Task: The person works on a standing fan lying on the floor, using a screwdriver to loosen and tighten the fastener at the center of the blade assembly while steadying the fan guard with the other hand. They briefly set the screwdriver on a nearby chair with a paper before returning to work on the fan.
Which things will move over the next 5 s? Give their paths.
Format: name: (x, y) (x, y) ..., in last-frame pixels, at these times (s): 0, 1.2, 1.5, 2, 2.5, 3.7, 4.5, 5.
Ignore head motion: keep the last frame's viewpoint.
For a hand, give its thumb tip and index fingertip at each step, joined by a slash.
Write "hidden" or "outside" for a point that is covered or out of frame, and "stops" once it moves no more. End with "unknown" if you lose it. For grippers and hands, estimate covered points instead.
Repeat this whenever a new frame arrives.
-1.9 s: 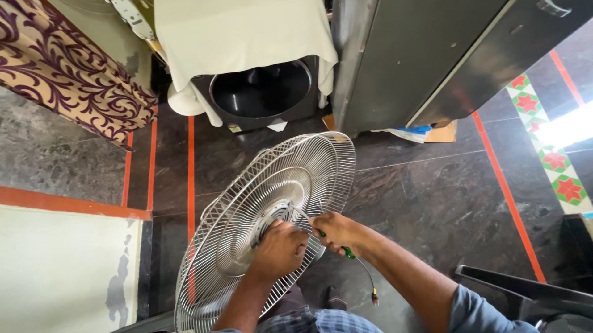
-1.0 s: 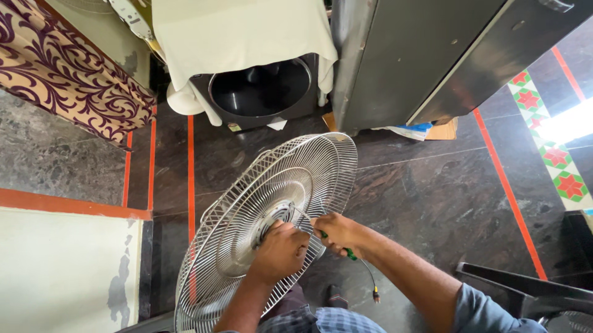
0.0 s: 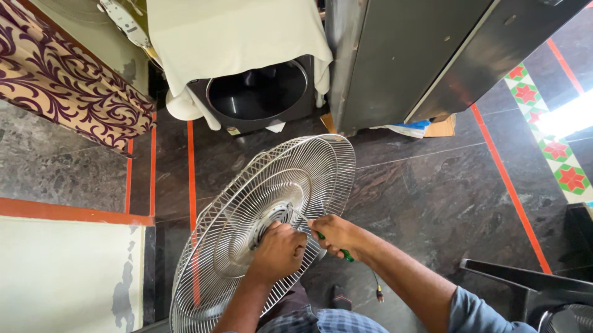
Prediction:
standing fan with wire guard: (274, 220) (273, 219) (272, 218) (269, 217) (267, 214) (268, 203) stops
green and yellow screwdriver: (321, 236) (322, 229) (312, 219) (306, 216) (314, 231) (286, 244) stops
left hand: (300, 244)/(298, 248) (302, 244)/(301, 246) (301, 244)/(300, 248) (298, 242)/(300, 245) (288, 244)/(300, 226) (202, 286)/(200, 267) (209, 258)/(182, 222) (218, 263)/(187, 221)
right hand: (309, 222)/(319, 240) (309, 218)/(320, 231) (308, 215)/(317, 231) (310, 221)/(312, 224) (316, 231)/(318, 237) (281, 241)/(291, 258) (278, 246)/(282, 251) (282, 243)/(287, 244)

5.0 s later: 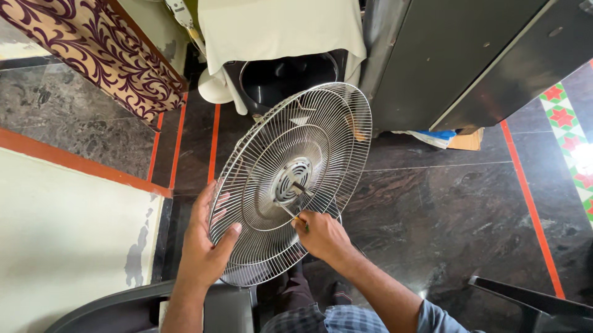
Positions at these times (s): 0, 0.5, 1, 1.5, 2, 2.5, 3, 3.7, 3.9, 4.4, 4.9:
green and yellow screwdriver: (299, 221) (305, 235) (293, 220) (297, 216) (314, 230) (316, 220) (319, 221) (319, 222) (318, 222) (316, 215) (321, 213)
left hand: (238, 225)/(215, 182) (227, 230)/(218, 180) (229, 244)/(223, 186) (228, 237)/(224, 184) (234, 230)/(218, 187) (229, 233)/(214, 191) (228, 232)/(212, 194) (228, 232)/(211, 195) (228, 232)/(211, 195) (221, 240)/(214, 198) (221, 241)/(217, 200)
right hand: (296, 223)/(301, 225) (294, 223)/(296, 238) (296, 226)/(294, 231) (308, 227)/(310, 222) (314, 237)/(315, 233) (315, 218)/(310, 230) (319, 212)/(312, 226) (317, 214)/(312, 228) (317, 213)/(312, 228) (316, 215)/(313, 227) (319, 218)/(318, 226)

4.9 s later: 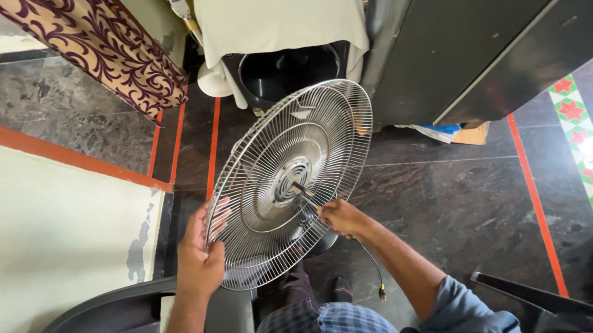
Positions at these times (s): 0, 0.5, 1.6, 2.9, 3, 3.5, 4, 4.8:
green and yellow screwdriver: (321, 211) (323, 214) (319, 213) (335, 215) (343, 213) (328, 192) stops
left hand: (218, 240)/(214, 199) (217, 246)/(214, 204) (221, 249)/(217, 209) (224, 243)/(216, 204) (227, 241)/(215, 204) (240, 190)/(227, 145) (251, 184)/(249, 129) (241, 189)/(246, 132)
right hand: (319, 216)/(318, 224) (319, 213)/(322, 227) (319, 218)/(326, 219) (334, 220)/(335, 211) (341, 224)/(341, 219) (335, 197)/(333, 199) (336, 190)/(330, 195) (333, 192)/(331, 198)

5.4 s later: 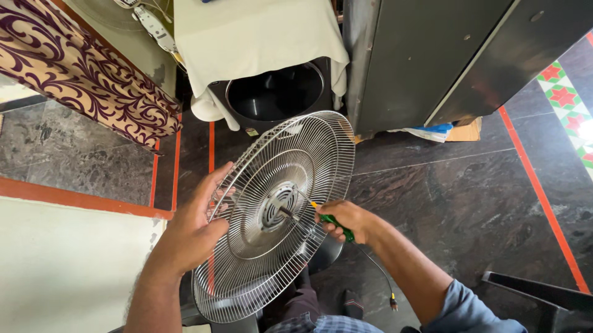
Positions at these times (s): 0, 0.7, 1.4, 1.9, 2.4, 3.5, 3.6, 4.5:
left hand: (222, 222)/(229, 161) (222, 230)/(232, 170) (221, 240)/(232, 178) (219, 240)/(232, 179) (221, 241)/(233, 179) (216, 246)/(227, 182) stops
right hand: (316, 207)/(316, 222) (323, 207)/(326, 220) (331, 214)/(332, 224) (330, 216)/(332, 227) (328, 215)/(331, 228) (327, 211)/(329, 212) (331, 217)/(326, 226) (328, 220)/(329, 218)

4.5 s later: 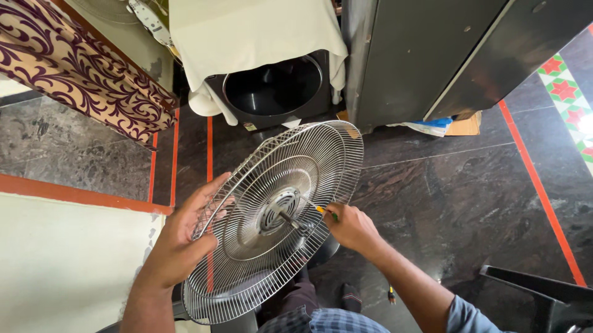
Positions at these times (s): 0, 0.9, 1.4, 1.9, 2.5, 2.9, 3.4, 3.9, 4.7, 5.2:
green and yellow screwdriver: (326, 213) (326, 211) (322, 210) (327, 220) (342, 231) (319, 225) (315, 234) (355, 250) (365, 252) (366, 258)
left hand: (213, 241)/(226, 178) (214, 241)/(227, 179) (216, 240)/(229, 176) (219, 236)/(226, 175) (243, 245)/(242, 222) (321, 229)/(333, 224) (290, 217)/(299, 215) (322, 253)/(326, 243) (326, 256)/(330, 250) (325, 260)/(329, 256)
right hand: (326, 215)/(327, 212) (327, 214)/(331, 215) (327, 216)/(325, 222) (328, 217)/(326, 229) (338, 223)/(335, 233) (324, 237)/(322, 254) (341, 257)/(342, 245) (354, 260)/(359, 244) (363, 260)/(360, 247) (361, 272)/(357, 257)

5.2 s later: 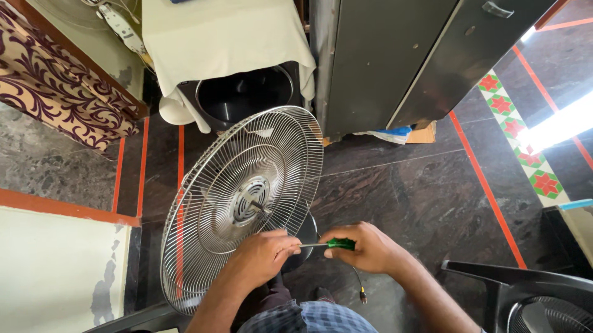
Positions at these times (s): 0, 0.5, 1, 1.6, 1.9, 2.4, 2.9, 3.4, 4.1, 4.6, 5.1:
green and yellow screwdriver: (332, 244) (314, 260) (316, 267) (313, 251) (312, 251) (309, 228) (299, 206) (292, 200) (290, 198) (290, 205) (288, 196)
left hand: (294, 248)/(298, 245) (303, 267)/(304, 246) (293, 279)/(326, 251) (288, 257)/(302, 237) (287, 255)/(287, 256) (272, 236)/(276, 216) (202, 203)/(184, 150) (192, 230)/(199, 166) (190, 230)/(198, 166) (194, 242)/(203, 176) (200, 238)/(204, 173)
right hand: (327, 257)/(324, 244) (316, 269)/(318, 253) (327, 273)/(319, 268) (314, 264)/(314, 246) (316, 262)/(314, 245) (310, 238)/(305, 227) (300, 212)/(297, 202) (297, 201)/(291, 208) (291, 193)/(300, 202) (294, 210)/(293, 219) (303, 203)/(305, 199)

